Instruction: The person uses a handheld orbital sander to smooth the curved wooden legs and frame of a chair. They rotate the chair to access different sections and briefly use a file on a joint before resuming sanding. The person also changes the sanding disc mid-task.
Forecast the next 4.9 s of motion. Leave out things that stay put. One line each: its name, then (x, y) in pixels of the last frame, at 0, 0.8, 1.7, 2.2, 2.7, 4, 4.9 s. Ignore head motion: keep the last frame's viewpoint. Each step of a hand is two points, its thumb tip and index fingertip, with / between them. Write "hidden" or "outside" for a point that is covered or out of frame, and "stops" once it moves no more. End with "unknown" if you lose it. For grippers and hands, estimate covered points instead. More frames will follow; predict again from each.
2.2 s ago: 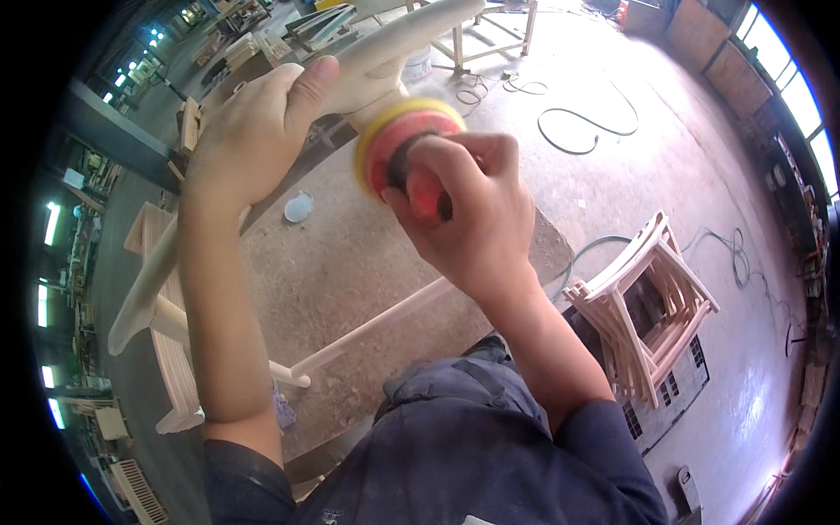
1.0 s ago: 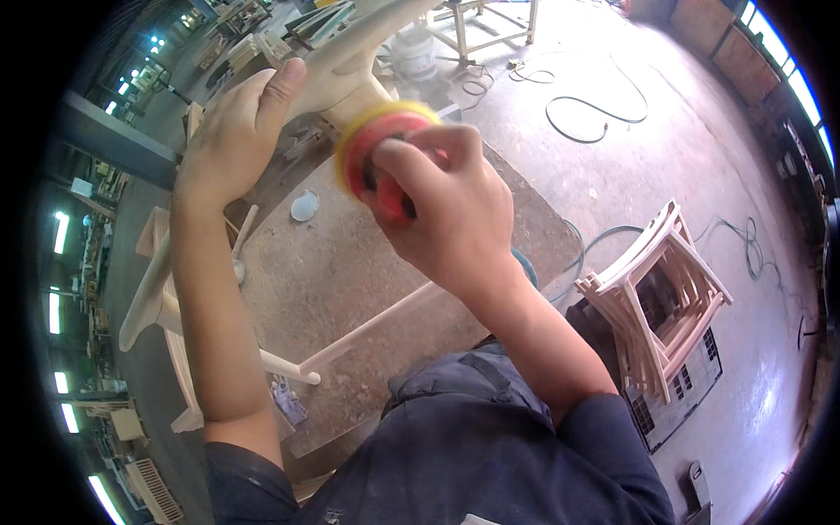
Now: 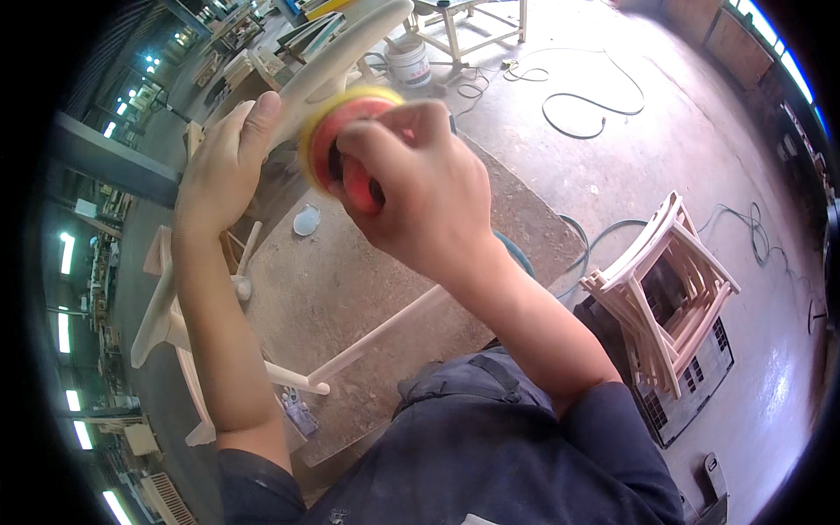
red and yellow orbital sander: (352, 150) (381, 143) (416, 130) (408, 123) (346, 178) (350, 174) (330, 181)
wooden chair side frame: (256, 177) (258, 179) (270, 167) (271, 165) (260, 171) (251, 184) (233, 217)
left hand: (269, 91)/(260, 116) (255, 106)/(247, 127) (259, 118)/(254, 142) (255, 123)/(252, 132) (258, 107)/(256, 126) (276, 99)/(265, 128) (300, 87)/(287, 109)
right hand: (358, 189)/(355, 148) (382, 181)/(403, 121) (423, 151)/(416, 107) (406, 147)/(410, 105) (352, 217)/(330, 210) (360, 212)/(342, 199) (349, 220)/(320, 215)

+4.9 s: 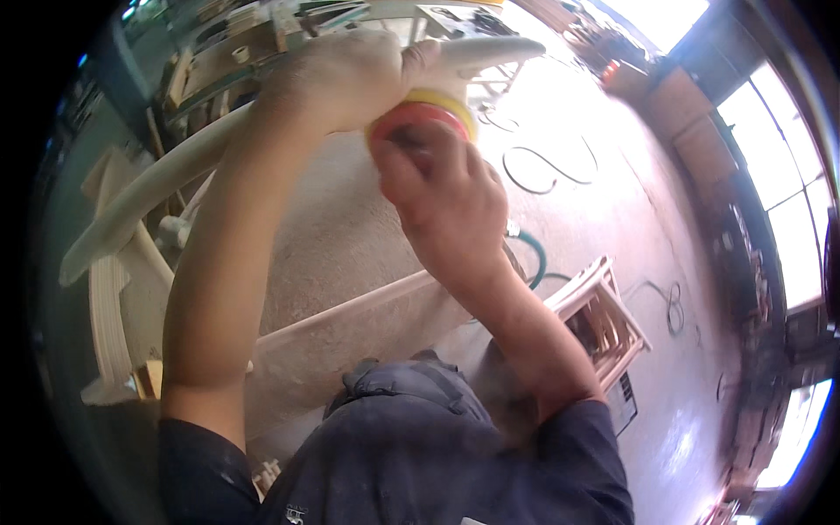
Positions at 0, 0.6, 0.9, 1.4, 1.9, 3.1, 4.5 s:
red and yellow orbital sander: (420, 134) (413, 168) (438, 127) (436, 125) (444, 157) (422, 109) (460, 123)
wooden chair side frame: (282, 125) (298, 110) (306, 110) (310, 109) (313, 107) (299, 106) (402, 127)
left hand: (440, 50)/(386, 59) (435, 47)/(379, 59) (421, 45)/(367, 63) (414, 41)/(362, 56) (415, 44)/(365, 58) (410, 37)/(368, 50) (404, 54)/(362, 82)
right hand: (414, 175)/(398, 157) (408, 197)/(389, 168) (417, 173)/(406, 156) (419, 179)/(409, 163) (440, 196)/(421, 183) (409, 165)/(394, 157) (469, 128)/(448, 94)

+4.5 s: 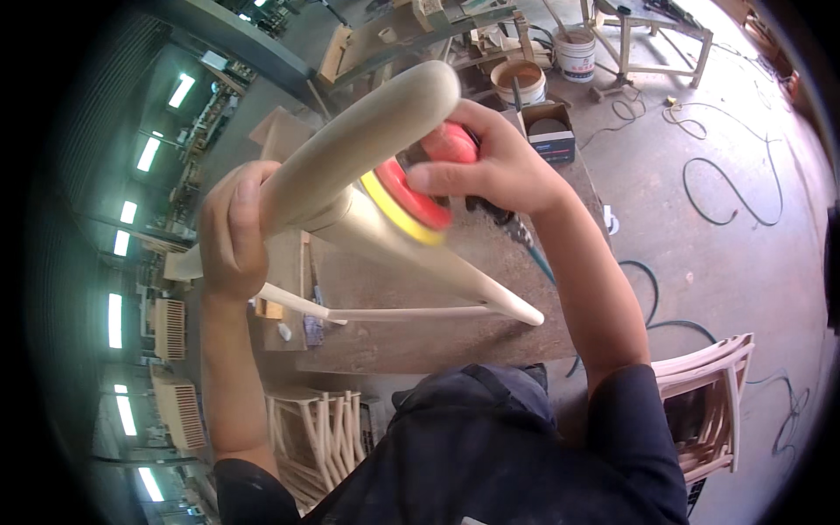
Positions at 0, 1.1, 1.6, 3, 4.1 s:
red and yellow orbital sander: (420, 177) (463, 356) (333, 391) (219, 377) (226, 379)
wooden chair side frame: (308, 217) (270, 323) (233, 370) (238, 359) (229, 354)
left hand: (249, 177)/(279, 175) (196, 314)/(236, 270) (192, 354)/(200, 324) (201, 350)/(215, 340) (206, 341)/(197, 314)
right hand: (419, 189)/(418, 134) (455, 383)/(476, 293) (340, 415)/(322, 360) (230, 399)/(218, 349) (228, 398)/(242, 347)

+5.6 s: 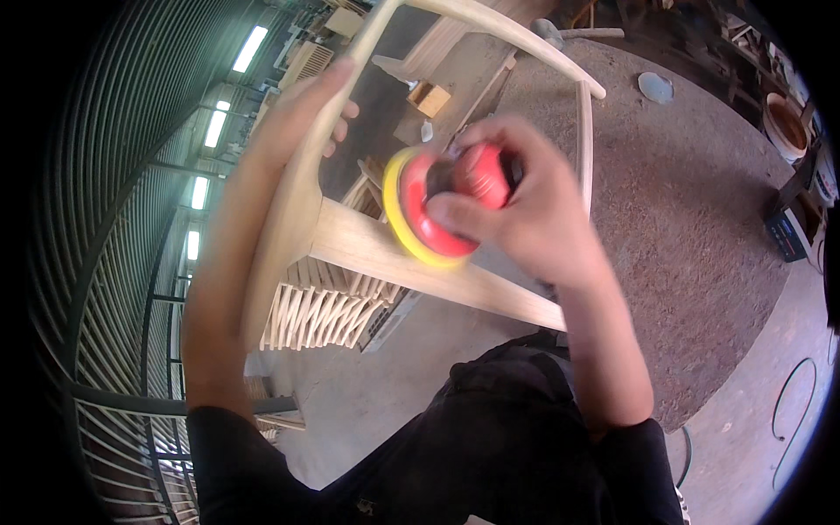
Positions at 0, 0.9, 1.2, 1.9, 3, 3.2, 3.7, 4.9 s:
red and yellow orbital sander: (446, 197) (546, 209) (719, 270) (788, 261) (806, 259) (789, 241) (790, 248) (748, 227)
wooden chair side frame: (335, 184) (382, 65) (508, 15) (641, 63) (650, 69) (658, 65) (653, 96) (611, 65)
left hand: (350, 66)/(350, 105) (334, 103)/(350, 45) (308, 91)/(351, 16) unknown
right hand: (439, 205)/(459, 149) (541, 231)/(573, 172) (693, 293)/(750, 256) (758, 276)/(807, 278) (784, 274)/(828, 260) (763, 267)/(816, 259) unknown

